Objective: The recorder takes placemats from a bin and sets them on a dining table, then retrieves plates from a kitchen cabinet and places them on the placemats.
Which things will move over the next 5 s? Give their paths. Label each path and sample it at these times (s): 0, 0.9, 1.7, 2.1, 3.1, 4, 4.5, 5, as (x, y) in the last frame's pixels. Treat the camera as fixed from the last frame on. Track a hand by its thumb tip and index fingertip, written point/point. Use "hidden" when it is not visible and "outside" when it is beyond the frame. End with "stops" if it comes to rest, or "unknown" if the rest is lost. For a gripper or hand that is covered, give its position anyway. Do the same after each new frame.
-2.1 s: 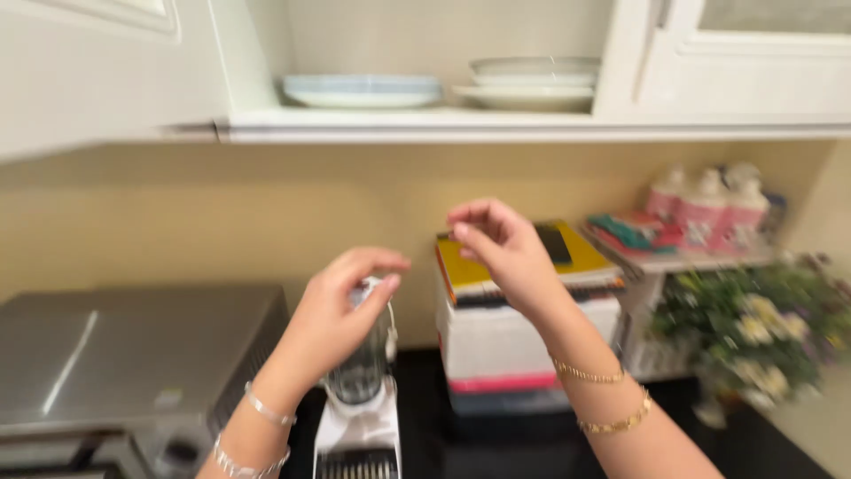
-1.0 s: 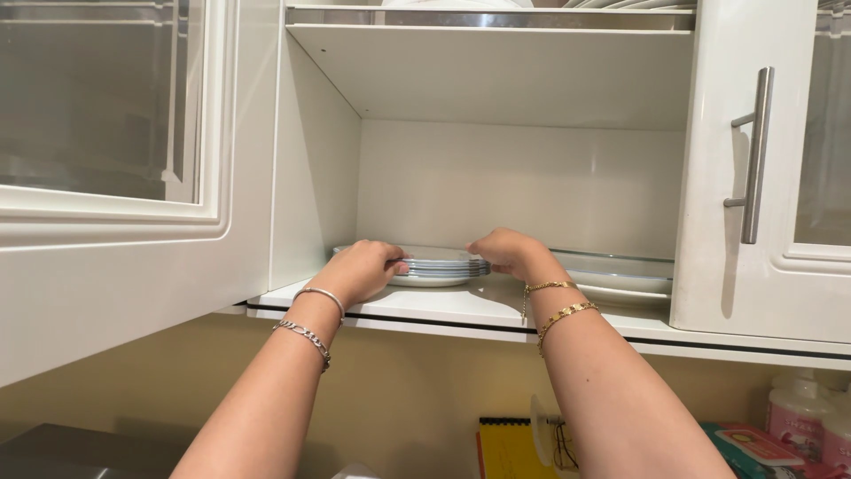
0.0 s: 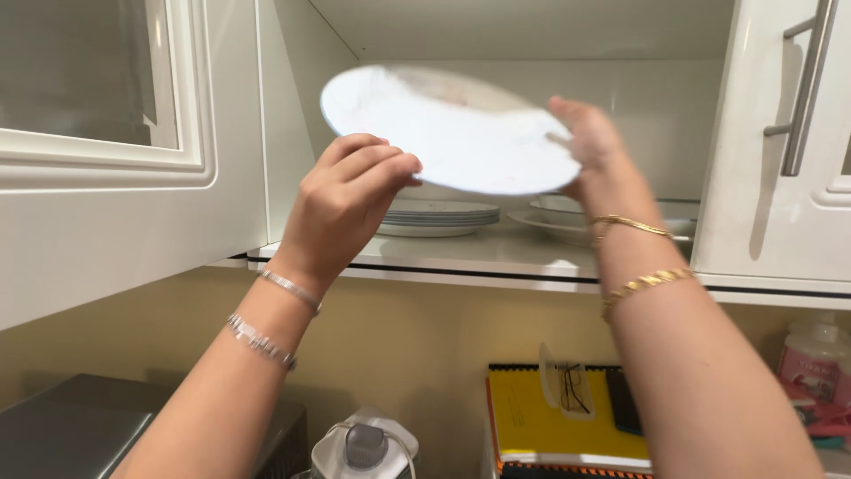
white floral dinner plate: (449, 130) outside hidden hidden hidden hidden hidden hidden
left hand: (412, 176)/(413, 167) outside unknown
right hand: (557, 99)/(541, 113) outside unknown

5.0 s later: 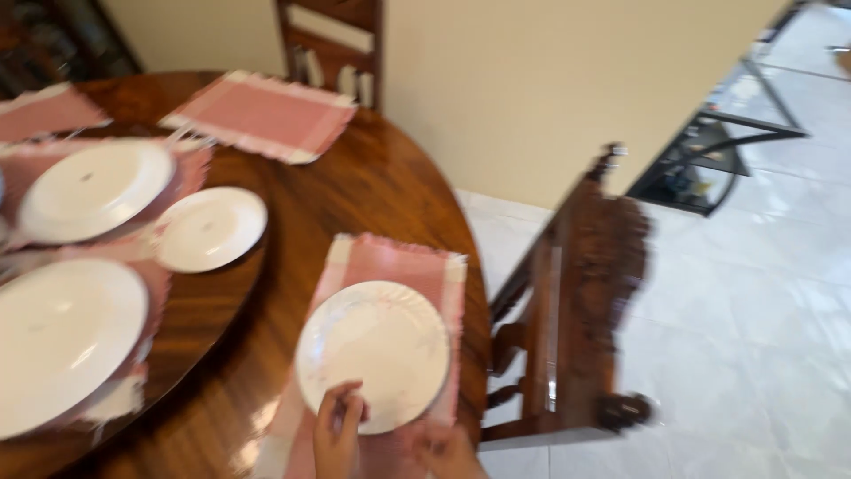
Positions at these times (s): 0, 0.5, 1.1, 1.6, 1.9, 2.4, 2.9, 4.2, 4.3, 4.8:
left hand: (359, 400)/(362, 390) outside outside unknown

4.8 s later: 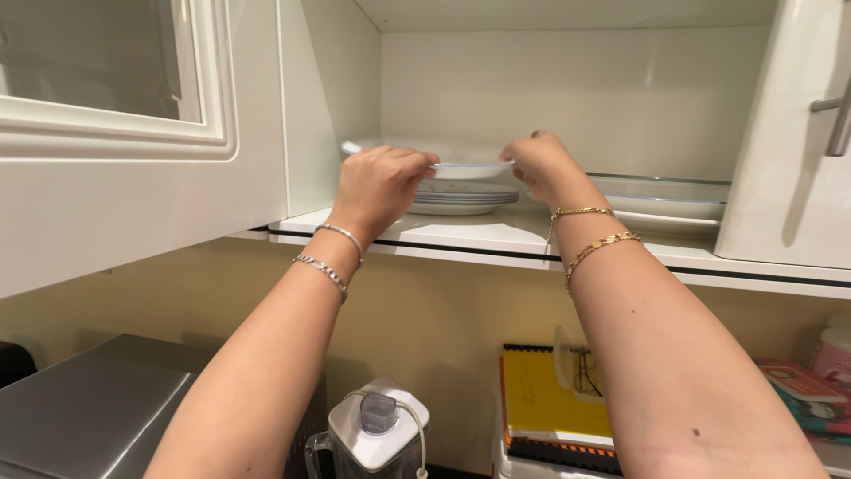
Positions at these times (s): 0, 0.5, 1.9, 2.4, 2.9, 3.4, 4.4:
white floral dinner plate: (436, 160) (493, 178) hidden hidden hidden hidden hidden
left hand: (429, 170)/(432, 168) (406, 259)/(430, 251) unknown
right hand: (502, 154)/(519, 147) (631, 115)/(573, 120) unknown

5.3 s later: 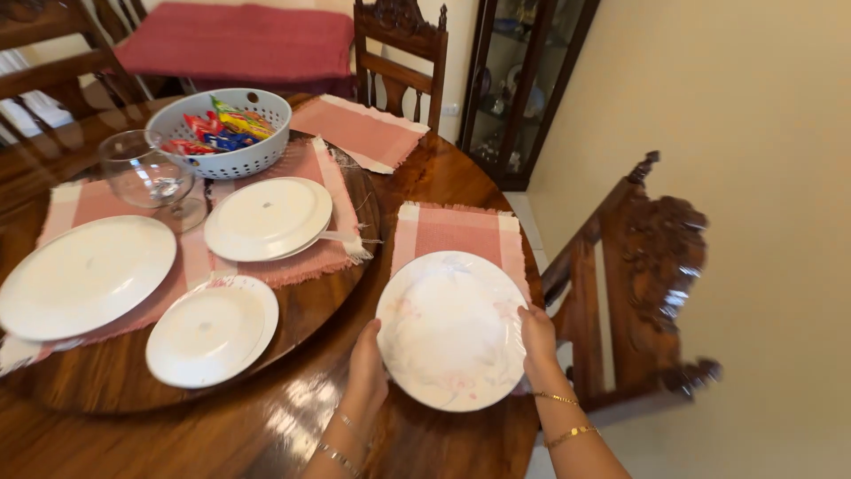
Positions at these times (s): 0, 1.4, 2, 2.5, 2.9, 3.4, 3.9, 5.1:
white floral dinner plate: (453, 330) (455, 278) hidden hidden hidden hidden hidden hidden
left hand: (376, 322)/(393, 318) (339, 348)/(344, 337) outside unknown
right hand: (520, 308)/(514, 302) (430, 237)/(429, 241) outside unknown

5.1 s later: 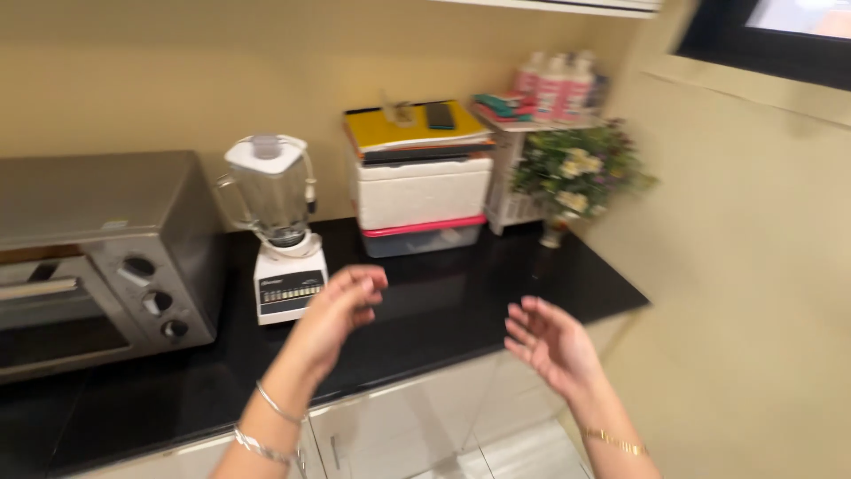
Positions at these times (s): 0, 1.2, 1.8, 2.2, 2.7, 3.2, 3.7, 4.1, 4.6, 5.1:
white floral dinner plate: hidden outside outside outside (357, 107) (300, 378) outside hidden hidden hidden
left hand: (369, 286)/(382, 282) outside outside outside (257, 172)/(262, 138) outside unknown
right hand: (539, 307)/(527, 306) outside outside outside (434, 111)/(426, 82) (366, 320)/(333, 296) outside unknown

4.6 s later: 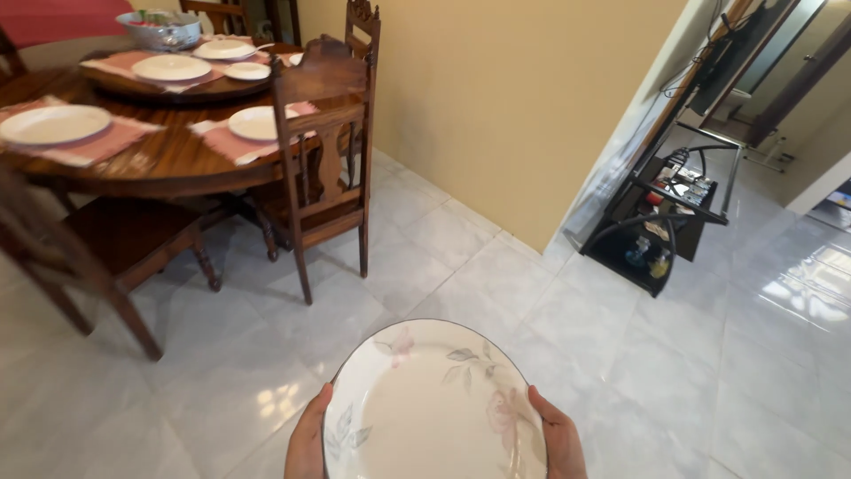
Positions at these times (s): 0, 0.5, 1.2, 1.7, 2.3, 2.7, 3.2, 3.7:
white floral dinner plate: (433, 423) (499, 218) (457, 101) (434, 65) (383, 35) (327, 17) (263, 30) (219, 41)
left hand: (336, 384)/(372, 368) (448, 165)/(456, 171) (430, 61)/(427, 63) (414, 38)/(413, 41) (380, 36)/(385, 41) (359, 51)/(366, 53) (314, 54)/(315, 54) (281, 61)/(277, 62)
right hand: (534, 385)/(496, 377) (551, 208)/(528, 211) (486, 94)/(477, 97) (454, 56)/(447, 59) (399, 27)/(392, 29) (347, 16)/(341, 18) (277, 19)/(272, 25) (231, 30)/(226, 36)

